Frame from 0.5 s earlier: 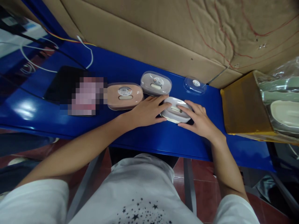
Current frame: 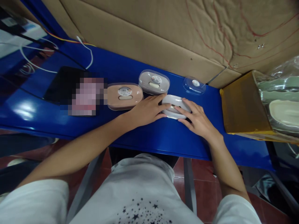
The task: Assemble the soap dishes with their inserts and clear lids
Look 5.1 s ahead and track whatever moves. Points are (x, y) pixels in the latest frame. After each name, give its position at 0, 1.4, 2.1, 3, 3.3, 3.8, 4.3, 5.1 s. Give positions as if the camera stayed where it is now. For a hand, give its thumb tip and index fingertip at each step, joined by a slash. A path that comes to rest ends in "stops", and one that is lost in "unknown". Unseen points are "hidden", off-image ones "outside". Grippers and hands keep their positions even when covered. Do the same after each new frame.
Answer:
grey slotted soap dish insert: (175, 107) (172, 111) (173, 112) (171, 112) (171, 113) (171, 113) (171, 112) (182, 103)
clear lid with sticker: (194, 85) (193, 100) (175, 108) (173, 108) (173, 110) (173, 110) (173, 109) (183, 100)
left hand: (163, 114)/(170, 105) (162, 116)/(172, 102) (166, 119)/(175, 98) (162, 119)/(171, 99) (163, 120)/(173, 100) (163, 120)/(173, 102) (164, 118)/(173, 101) (158, 114)/(168, 99)
right hand: (180, 120)/(174, 107) (192, 109)/(195, 97) (175, 122)/(174, 104) (172, 124)/(172, 104) (172, 124)/(172, 105) (172, 125)/(170, 106) (171, 124)/(171, 104) (184, 113)/(184, 97)

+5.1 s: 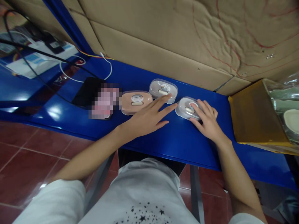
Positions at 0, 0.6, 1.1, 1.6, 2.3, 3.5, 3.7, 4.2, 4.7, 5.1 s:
pink slotted soap dish insert: (136, 103) (150, 121) (151, 121) (151, 121) (151, 121) (146, 104) (146, 103) (144, 101) stops
clear lid with sticker: (137, 100) (149, 118) (146, 104) (150, 97) (142, 86) stops
grey slotted soap dish insert: (163, 91) (163, 91) (163, 91) (163, 91) (163, 91) (170, 91) (174, 95) (176, 103) (176, 107) (177, 113)
clear lid with sticker: (164, 88) (164, 88) (164, 88) (164, 88) (164, 88) (171, 88) (175, 92) (177, 84) (174, 81) (174, 81)
grey slotted soap dish insert: (189, 110) (203, 99) stops
clear lid with sticker: (190, 107) (204, 97) stops
left hand: (165, 120)/(176, 105) (148, 129)/(155, 120) (148, 115)/(148, 99) (153, 105)/(152, 92) (150, 131)/(157, 122) (146, 110)/(149, 106) (153, 115)/(155, 109) (160, 128)/(167, 114) (163, 143)/(173, 125) (161, 140)/(175, 124)
right hand: (191, 119)/(191, 104) (178, 125)/(171, 116) (167, 133)/(162, 119) (164, 137)/(158, 127) (166, 136)/(161, 128) (171, 96)/(170, 82) (176, 104)/(173, 92) (178, 93)/(176, 86) (175, 108)/(172, 97) (179, 127)/(175, 114)

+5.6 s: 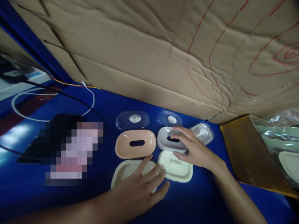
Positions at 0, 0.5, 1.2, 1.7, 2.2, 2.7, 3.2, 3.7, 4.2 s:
pink slotted soap dish insert: (135, 143) (135, 143) (135, 143) (135, 143) (135, 143) (135, 143) (140, 145) (136, 180) (137, 182)
grey slotted soap dish insert: (202, 134) (202, 134) (202, 134) (204, 152) (205, 143) stops
clear lid with sticker: (203, 133) (201, 138) (196, 125) stops
left hand: (160, 191)/(168, 183) (158, 195)/(166, 186) (158, 193)/(167, 186) (155, 194)/(165, 186) (156, 193)/(164, 186) (152, 171)/(162, 155) (140, 159)/(147, 138) (134, 196)/(144, 172) (133, 200)/(144, 177)
right hand: (174, 153)/(170, 140) (199, 153)/(201, 132) (195, 131)/(194, 120) (203, 165)/(200, 152) (206, 155)/(202, 145) (207, 154)/(205, 141) (170, 194)/(160, 191) (173, 184)/(163, 177) (170, 189)/(161, 182)

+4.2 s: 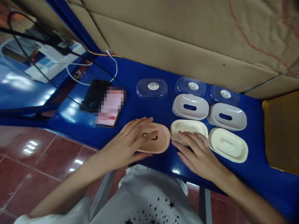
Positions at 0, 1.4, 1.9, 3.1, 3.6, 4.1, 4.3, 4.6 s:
pink slotted soap dish insert: (151, 138) (151, 139) (154, 135) (147, 94) stops
clear lid with sticker: (152, 88) (149, 138) (154, 133) (148, 92) stops
grey slotted soap dish insert: (191, 107) (191, 107) (191, 107) (192, 108) (191, 130) (192, 129) (190, 129) (190, 126)
cream soap dish base: (189, 132) (189, 132) (189, 132) (189, 132) (189, 132) (189, 132) (189, 132) (189, 125)
left hand: (149, 149)/(157, 134) (147, 149)/(155, 128) (154, 146)/(159, 127) (188, 118)/(192, 99) (187, 147)/(188, 123) (181, 141)/(186, 126) (181, 142)/(185, 125) (178, 138)/(185, 123)
right hand: (181, 150)/(172, 142) (179, 154)/(170, 146) (178, 155)/(170, 145) (200, 139)/(196, 132) (201, 145)/(197, 135) (198, 149)/(197, 137) (202, 145)/(196, 137) (206, 142)/(195, 134)

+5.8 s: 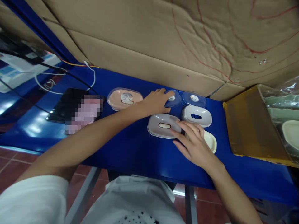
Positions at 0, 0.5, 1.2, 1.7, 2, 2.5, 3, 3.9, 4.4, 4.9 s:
clear lid with sticker: (170, 98) (166, 126) (169, 125) stops
left hand: (168, 109)/(172, 96) (156, 135)/(169, 125) (159, 135)/(168, 123) (159, 135)/(167, 125) (159, 137)/(168, 122) (160, 139)/(168, 120) (161, 140)/(169, 123) (162, 140)/(171, 122) stops
right hand: (176, 140)/(171, 131) (174, 139)/(170, 125) (176, 140)/(174, 124) (176, 141)/(173, 123) (175, 141)/(172, 124) (174, 142)/(172, 124) (174, 143)/(172, 124) (175, 142)/(173, 123) stops

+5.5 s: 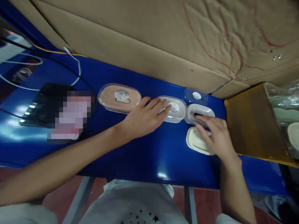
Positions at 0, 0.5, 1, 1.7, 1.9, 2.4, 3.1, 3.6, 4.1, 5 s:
grey slotted soap dish insert: (171, 110) (159, 96) stops
clear lid with sticker: (172, 108) (160, 94) stops
grey slotted soap dish insert: (200, 115) (193, 116) (175, 125) (180, 124) (182, 129) (182, 136) (179, 132) (177, 133) (175, 127) (176, 129)
cream soap dish base: (200, 141) (200, 141) (200, 141) (192, 140) (183, 142) (174, 131) (174, 131) (172, 131) (171, 125) (173, 127)
left hand: (162, 118)/(171, 108) (171, 142)/(179, 134) (168, 143)/(175, 129) (167, 139)/(171, 129) (168, 145)/(172, 134) (171, 151)/(173, 141) (170, 145)/(170, 136) (169, 146)/(172, 135) (164, 138)/(171, 127) (163, 139)/(172, 129)
right hand: (196, 128)/(195, 118) (192, 129)/(191, 122) (185, 140)/(180, 133) (194, 140)/(201, 116) (191, 136)/(197, 113) (200, 133)/(192, 120) (197, 130)/(192, 118) (184, 150)/(182, 129) (183, 141)/(177, 128) (196, 125)/(197, 111)

